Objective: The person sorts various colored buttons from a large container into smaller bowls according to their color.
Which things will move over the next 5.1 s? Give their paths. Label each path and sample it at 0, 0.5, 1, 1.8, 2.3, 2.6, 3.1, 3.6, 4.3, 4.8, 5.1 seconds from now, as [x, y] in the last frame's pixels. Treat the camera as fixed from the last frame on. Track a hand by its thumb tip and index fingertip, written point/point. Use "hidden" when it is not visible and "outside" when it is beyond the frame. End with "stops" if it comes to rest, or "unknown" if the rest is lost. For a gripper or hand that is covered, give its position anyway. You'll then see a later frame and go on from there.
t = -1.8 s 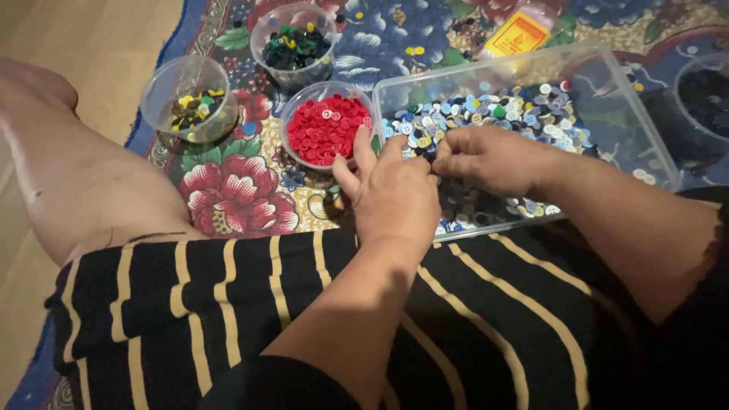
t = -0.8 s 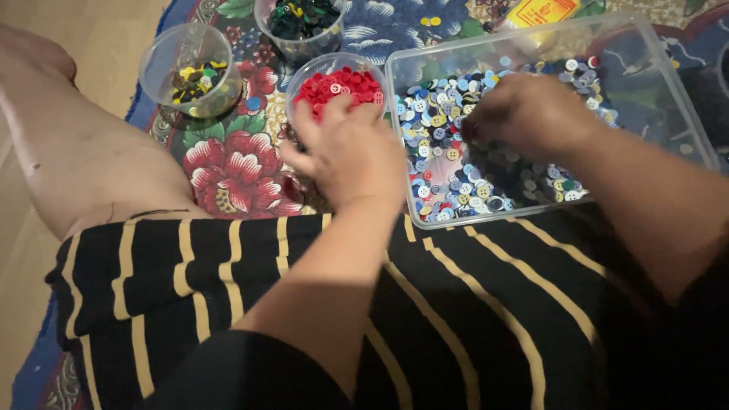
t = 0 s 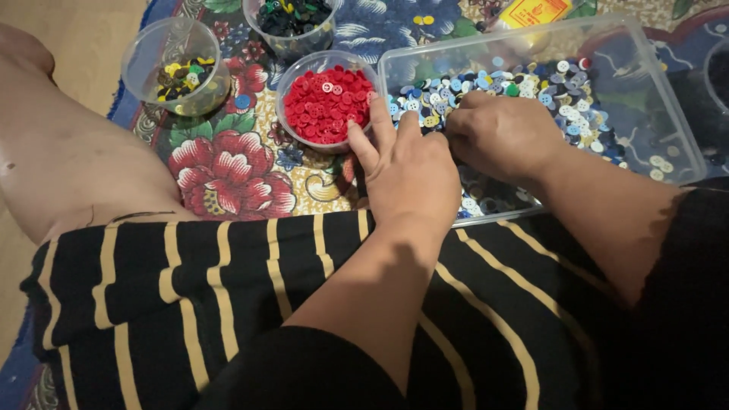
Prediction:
left hand: [434, 154]/[432, 162] [438, 151]/[432, 162] [437, 140]/[427, 146] [437, 140]/[434, 145] [363, 94]/[371, 114] [417, 112]/[417, 111] [447, 121]/[448, 136] [446, 131]/[447, 141] [384, 98]/[387, 106] [465, 136]/[461, 133] [462, 123]/[463, 126]
right hand: [457, 140]/[461, 134] [490, 114]/[485, 105] [471, 138]/[471, 130] [454, 135]/[458, 143] [500, 142]/[496, 133] [486, 133]/[489, 134] [480, 108]/[478, 119] [478, 125]/[481, 124] [497, 131]/[491, 119] [467, 128]/[473, 142] [476, 119]/[473, 127]

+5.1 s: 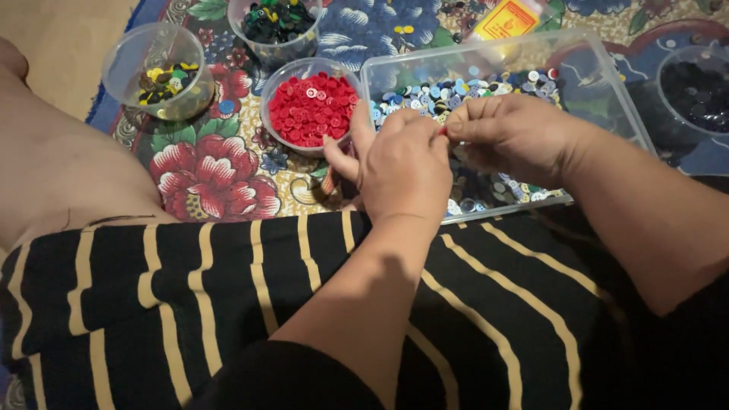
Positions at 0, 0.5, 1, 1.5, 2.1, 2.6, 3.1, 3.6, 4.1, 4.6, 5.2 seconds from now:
left hand: [441, 134]/[442, 137] [356, 108]/[371, 115] [389, 128]/[395, 141] [429, 149]/[438, 143] [339, 95]/[353, 96] [426, 132]/[418, 139] [415, 122]/[414, 137] [432, 115]/[446, 126] [424, 103]/[430, 122] [368, 87]/[368, 93] [382, 103]/[376, 93]
right hand: [454, 130]/[451, 137] [461, 152]/[455, 148] [444, 155]/[450, 154] [444, 156]/[437, 158] [448, 153]/[452, 149] [455, 158]/[462, 147] [449, 159]/[459, 157] [452, 112]/[454, 124] [455, 99]/[451, 104] [440, 145]/[433, 140] [436, 140]/[443, 143]

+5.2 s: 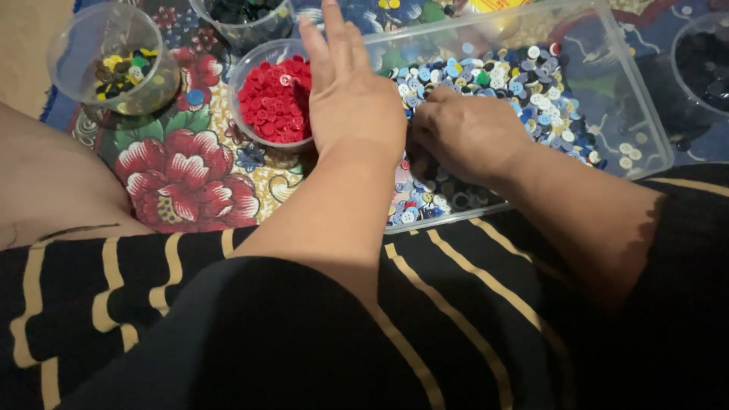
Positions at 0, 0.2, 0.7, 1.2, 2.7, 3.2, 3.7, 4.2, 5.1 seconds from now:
small red button: hidden hidden hidden hidden hidden [487, 97] [483, 99] [474, 101] [456, 105]
left hand: [362, 94]/[356, 83] [378, 83]/[370, 85] [417, 95]/[418, 112] [285, 74]/[294, 96] [426, 144]/[430, 155] [428, 155]/[426, 164] [426, 147]/[425, 145] [408, 107]/[411, 122] [438, 125]/[432, 128]
right hand: [419, 131]/[427, 133] [428, 108]/[435, 116] [434, 84]/[433, 103] [505, 82]/[526, 66] [490, 110]/[486, 100] [508, 94]/[514, 83] [488, 103]/[503, 105] [476, 97]/[479, 93] [470, 105]/[469, 106]

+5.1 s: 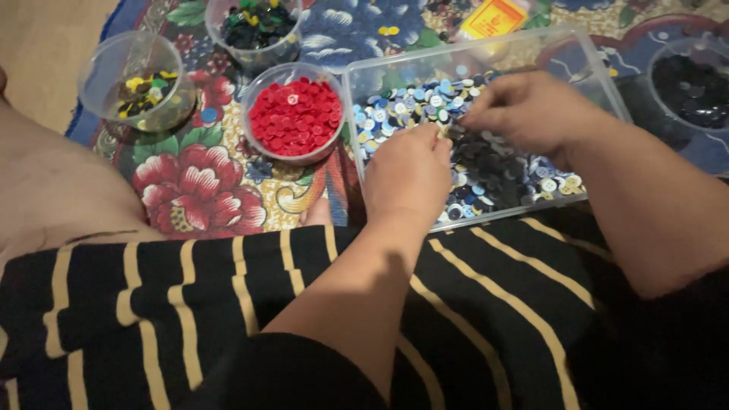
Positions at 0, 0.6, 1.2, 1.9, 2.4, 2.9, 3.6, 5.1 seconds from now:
small red button: [458, 123] [371, 86] hidden hidden hidden hidden hidden hidden
left hand: [441, 144]/[434, 146] [370, 94]/[372, 111] [360, 99]/[360, 114] [337, 101]/[344, 113] [420, 120]/[415, 127] [413, 131]/[409, 139] [411, 143]/[408, 150] [417, 110]/[414, 126]
right hand: [471, 124]/[471, 125] [537, 101]/[525, 89] [494, 99]/[503, 100] [447, 123]/[450, 119] [434, 128]/[435, 128] [523, 122]/[510, 111] [555, 112]/[549, 105] [447, 125]/[438, 125]

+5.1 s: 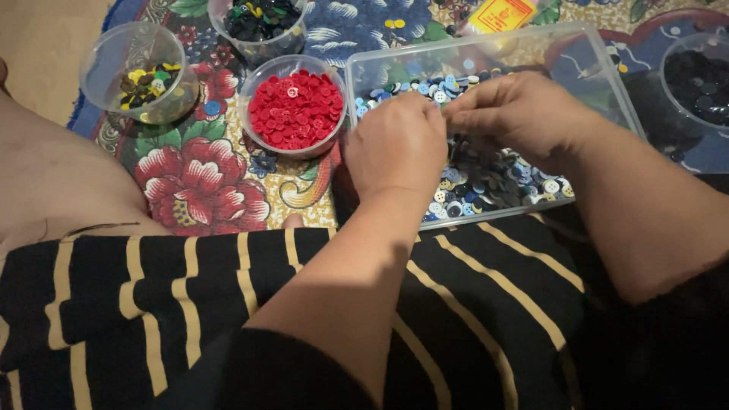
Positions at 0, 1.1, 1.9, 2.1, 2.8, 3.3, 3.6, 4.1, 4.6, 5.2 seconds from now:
small red button: hidden hidden hidden hidden hidden [500, 122] [492, 123] [476, 124] [455, 126] hidden
left hand: [427, 107]/[423, 123] [461, 124]/[462, 131] [334, 106]/[328, 102] [383, 94]/[385, 90] [439, 169]/[437, 173] [435, 166]/[435, 171] [436, 166]/[436, 169] [442, 149]/[437, 148] [449, 135]/[442, 151] [299, 125]/[301, 137]
right hand: [457, 122]/[448, 123] [488, 104]/[479, 113] [497, 121]/[491, 114] [478, 137]/[473, 125] [492, 129]/[496, 117] [511, 139]/[507, 118] [507, 128]/[503, 121] [495, 122]/[494, 122] [542, 92]/[539, 82] [546, 90]/[550, 89]

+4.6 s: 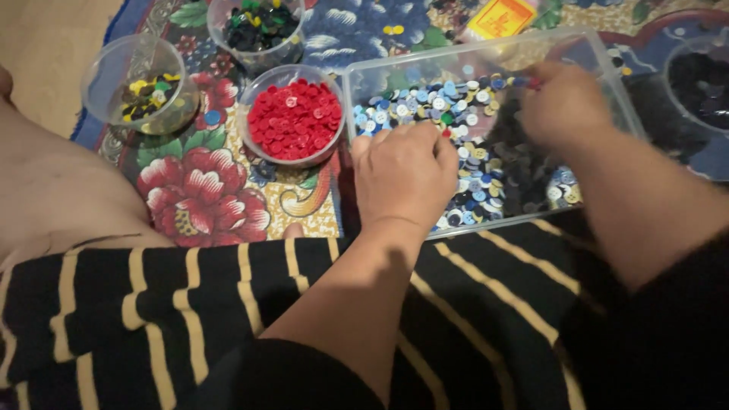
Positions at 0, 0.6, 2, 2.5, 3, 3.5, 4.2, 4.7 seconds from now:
left hand: [439, 142]/[434, 157] [292, 135]/[294, 146] [367, 102]/[374, 105] [316, 125]/[315, 137] [365, 168]/[352, 161] [365, 152]/[362, 144] [424, 134]/[432, 146] [335, 132]/[339, 128]
right hand: [533, 96]/[530, 86] [539, 94]/[543, 92] [463, 131]/[467, 114] [447, 179]/[423, 140] [464, 212]/[449, 221] [492, 120]/[491, 112] [455, 131]/[447, 149] [439, 199]/[428, 209]

